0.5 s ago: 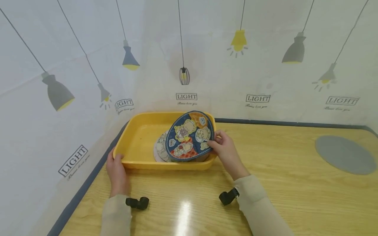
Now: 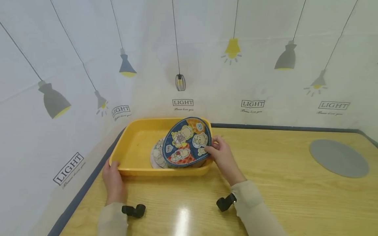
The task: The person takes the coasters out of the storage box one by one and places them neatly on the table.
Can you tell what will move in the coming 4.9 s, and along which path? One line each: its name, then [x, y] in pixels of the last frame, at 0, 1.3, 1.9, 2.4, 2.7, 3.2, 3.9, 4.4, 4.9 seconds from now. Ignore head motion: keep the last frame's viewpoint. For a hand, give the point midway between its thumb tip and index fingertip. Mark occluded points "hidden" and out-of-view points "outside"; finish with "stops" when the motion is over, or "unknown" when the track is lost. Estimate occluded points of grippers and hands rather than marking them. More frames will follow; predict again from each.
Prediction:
blue cartoon coaster: [187, 142] [213, 151] [217, 155] [219, 156] [223, 156] [232, 149] [244, 145] [251, 144] [257, 142]
right hand: [207, 143] [230, 150] [236, 157] [239, 157] [242, 158] [249, 156] [261, 153] [267, 153] [273, 152]

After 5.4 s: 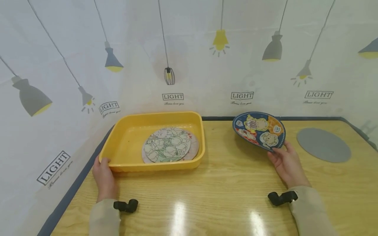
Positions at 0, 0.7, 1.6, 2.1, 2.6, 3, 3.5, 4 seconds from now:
blue cartoon coaster: [259, 130] [269, 131] [274, 132] [272, 136] [271, 138] [271, 138] stops
right hand: [271, 141] [279, 140] [284, 141] [281, 140] [281, 141] [284, 143] [286, 147] [286, 147]

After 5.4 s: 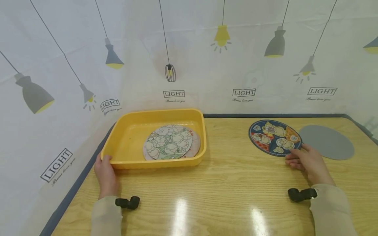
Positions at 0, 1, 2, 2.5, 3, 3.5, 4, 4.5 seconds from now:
right hand: [293, 144] [286, 144] [275, 139] [259, 137] [241, 139] [226, 139] [209, 136] [196, 140]

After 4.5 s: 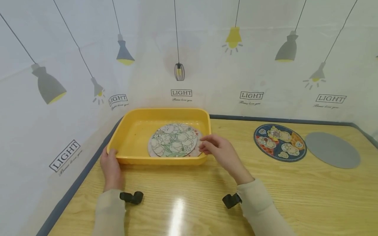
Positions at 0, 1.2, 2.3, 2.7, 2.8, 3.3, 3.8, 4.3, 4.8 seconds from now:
right hand: [202, 140] [188, 147] [181, 139] [183, 130] [183, 131] [182, 137] stops

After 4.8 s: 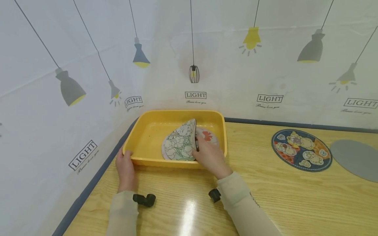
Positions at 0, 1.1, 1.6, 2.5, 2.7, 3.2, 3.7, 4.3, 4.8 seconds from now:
green and white floral coaster: [181, 142] [182, 141] [182, 141] [183, 141] [183, 141] [184, 141] [185, 140] [188, 137] [190, 136]
right hand: [195, 143] [196, 141] [197, 142] [197, 141] [197, 142] [197, 143] [197, 141] [199, 136] [200, 134]

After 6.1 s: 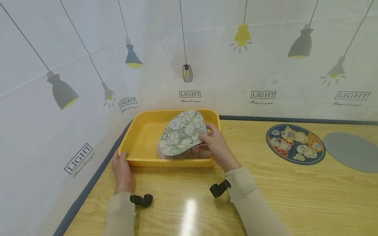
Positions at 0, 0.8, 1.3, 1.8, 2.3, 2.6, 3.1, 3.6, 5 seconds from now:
green and white floral coaster: [183, 134] [182, 136] [182, 137] [182, 137] [182, 137] [182, 137] [183, 136] [186, 132] [235, 122]
right hand: [199, 130] [198, 131] [197, 131] [197, 131] [197, 131] [197, 131] [198, 131] [206, 128] [252, 123]

